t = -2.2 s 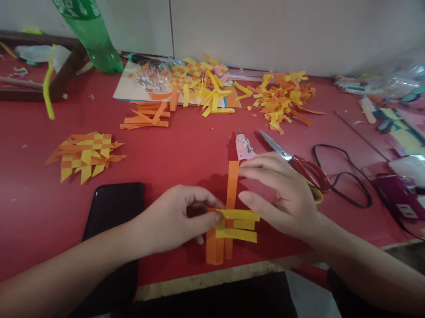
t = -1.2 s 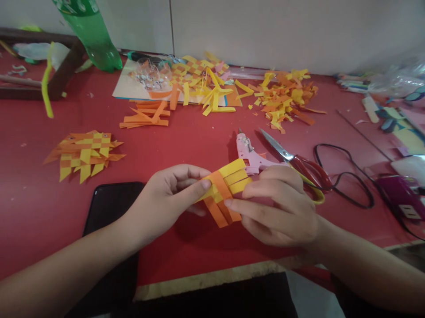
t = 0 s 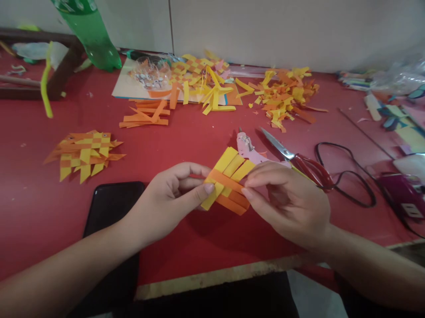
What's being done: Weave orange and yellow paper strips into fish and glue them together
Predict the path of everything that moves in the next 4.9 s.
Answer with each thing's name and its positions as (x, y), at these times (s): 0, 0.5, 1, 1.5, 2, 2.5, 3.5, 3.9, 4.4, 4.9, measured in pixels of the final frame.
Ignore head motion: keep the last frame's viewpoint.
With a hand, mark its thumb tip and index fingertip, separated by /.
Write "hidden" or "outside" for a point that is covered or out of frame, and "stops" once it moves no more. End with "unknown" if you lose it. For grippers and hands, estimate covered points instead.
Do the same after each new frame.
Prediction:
orange and yellow woven paper piece: (226, 182) (226, 188) (226, 195) (226, 201) (233, 198) (237, 206) (228, 189) (226, 192) (217, 178) (209, 169)
pink glue gun: (250, 153) (250, 153) (250, 153) (250, 153) (250, 153) (250, 153) (250, 153) (250, 153) (254, 158) (289, 203)
left hand: (217, 185)/(213, 180) (215, 183)/(215, 183) (223, 192)/(215, 199) (227, 204)/(224, 202) (224, 199)/(223, 201) (224, 216)/(217, 219) (220, 207)/(215, 205) (220, 206)/(219, 203) (207, 186)/(205, 185) (198, 178)/(197, 178)
right hand: (247, 188)/(247, 189) (246, 190)/(253, 192) (235, 196)/(250, 186) (234, 202)/(248, 192) (236, 198)/(254, 187) (232, 207)/(239, 175) (230, 211)/(227, 209) (235, 210)/(225, 213) (265, 168)/(255, 151) (266, 197)/(256, 183)

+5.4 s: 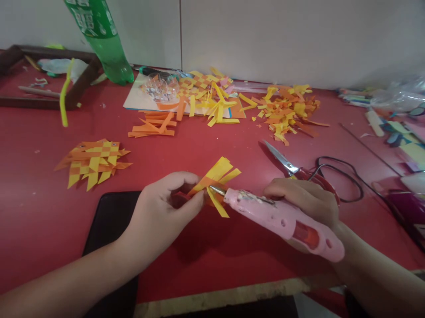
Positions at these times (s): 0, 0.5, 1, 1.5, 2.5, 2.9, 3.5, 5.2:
orange and yellow woven paper piece: (212, 184) (212, 183) (214, 185) (213, 182) (229, 209) (229, 214) (229, 216) (235, 190)
pink glue gun: (279, 220) (280, 219) (279, 223) (282, 218) (261, 169) stops
left hand: (202, 192)/(200, 191) (200, 191)/(200, 192) (201, 192)/(204, 193) (201, 192)/(204, 193) (221, 212)/(219, 218) (228, 216)/(222, 223) (230, 217)/(224, 228) (196, 169)/(183, 206)
right hand: (270, 207)/(267, 206) (273, 206)/(270, 204) (272, 206)/(273, 208) (275, 206)/(275, 203) (241, 213)/(254, 211) (244, 205)/(263, 216) (242, 210)/(260, 218) (251, 190)/(263, 179)

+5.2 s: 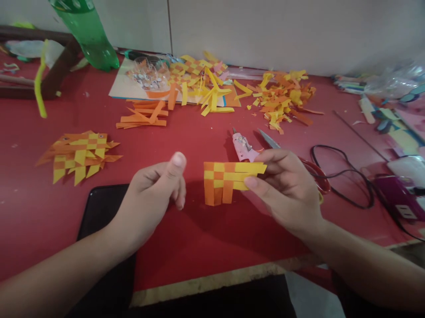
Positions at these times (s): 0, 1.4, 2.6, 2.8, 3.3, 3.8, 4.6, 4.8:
orange and yellow woven paper piece: (228, 178) (230, 202) (227, 195) (227, 194) (227, 196) (225, 195) (226, 208) (226, 203)
left hand: (188, 158)/(176, 197) (224, 209)/(219, 206) (219, 195)/(225, 197) (217, 194)/(223, 194) (218, 193)/(214, 192) (216, 193)/(207, 176) (213, 207)/(217, 205) (208, 207)/(212, 193)
right hand: (245, 179)/(256, 166) (245, 193)/(239, 199) (243, 192)/(237, 201) (238, 201)/(240, 212) (244, 213)/(239, 218) (240, 200)/(235, 199) (239, 198)/(237, 203) (237, 204)/(236, 208)

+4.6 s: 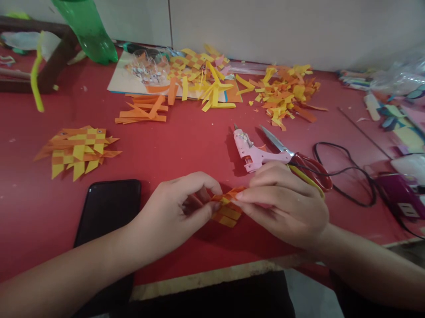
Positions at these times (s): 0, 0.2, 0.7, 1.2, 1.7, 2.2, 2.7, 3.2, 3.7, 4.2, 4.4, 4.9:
orange and yellow woven paper piece: (226, 205) (226, 200) (224, 194) (227, 195) (232, 199) (228, 199) (229, 208) (227, 204) (225, 198) (227, 192) (231, 198) (231, 199)
left hand: (214, 204)/(217, 202) (209, 203)/(213, 189) (207, 201)/(209, 188) (203, 195)/(211, 198) (226, 222)/(221, 196) (214, 209)/(220, 213) (216, 209)/(216, 212) (215, 197)/(209, 199) (208, 177)/(208, 187) (216, 192)/(201, 166) (220, 199)/(209, 168) (224, 210)/(219, 182)
right hand: (240, 195)/(238, 200) (238, 201)/(237, 205) (234, 215)/(231, 215) (240, 210)/(235, 208) (241, 195)/(247, 175) (239, 196)/(242, 187) (238, 197)/(242, 185) (242, 200)/(243, 187) (255, 228)/(239, 202) (257, 190)/(259, 167) (232, 211)/(234, 172) (232, 204)/(234, 170)

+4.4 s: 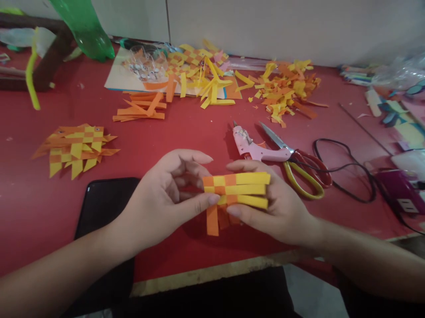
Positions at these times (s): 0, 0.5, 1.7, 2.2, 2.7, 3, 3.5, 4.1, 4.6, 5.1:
orange and yellow woven paper piece: (230, 194) (230, 196) (208, 181) (206, 174) (193, 164) (186, 156) (193, 159) (194, 160) (195, 163) (197, 164)
pink glue gun: (254, 149) (254, 149) (308, 138) (311, 134) stops
scissors with red and yellow handles: (291, 152) (291, 152) (291, 152) (303, 148) hidden (236, 150) (236, 151) (240, 151) (235, 153) (236, 158)
left hand: (218, 196)/(207, 165) (222, 206)/(217, 179) (206, 181)/(201, 181) (200, 171)/(194, 175) (190, 161)/(185, 163) (182, 153)/(180, 157) (191, 162)/(189, 161) (192, 162)/(190, 163) (193, 164)/(183, 154) (196, 164)/(184, 157)
right hand: (230, 208)/(233, 169) (231, 201)/(233, 167) (327, 135)/(319, 134) (306, 176)/(309, 169) (269, 165)/(289, 155) (239, 183)/(259, 166) (246, 186)/(263, 167) (249, 184)/(265, 168) (248, 184)/(265, 170) (248, 188)/(264, 174)

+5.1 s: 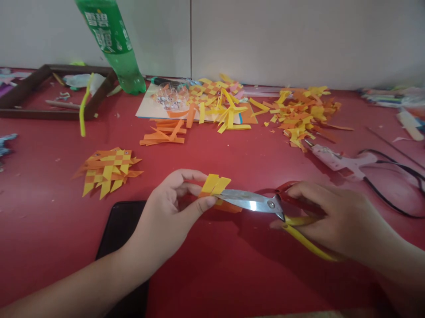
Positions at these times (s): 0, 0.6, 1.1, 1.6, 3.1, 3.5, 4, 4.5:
orange and yellow woven paper piece: (217, 192) (223, 205) (224, 212) (224, 214) (205, 179) (204, 183) (203, 189) (208, 194)
scissors with red and yellow handles: (274, 207) (281, 215) (285, 223) (285, 219) (278, 205) (279, 204) (279, 207) (281, 208)
left hand: (216, 192)/(203, 183) (222, 202)/(211, 185) (226, 208)/(213, 185) (225, 209)/(214, 187) (209, 188)/(197, 192) (210, 188)/(204, 191) (215, 192)/(208, 195) (215, 192)/(210, 195)
right hand: (270, 219)/(288, 204) (276, 238)/(291, 218) (288, 256)/(305, 235) (285, 253)/(300, 225) (272, 229)/(293, 211) (272, 229)/(293, 207) stops

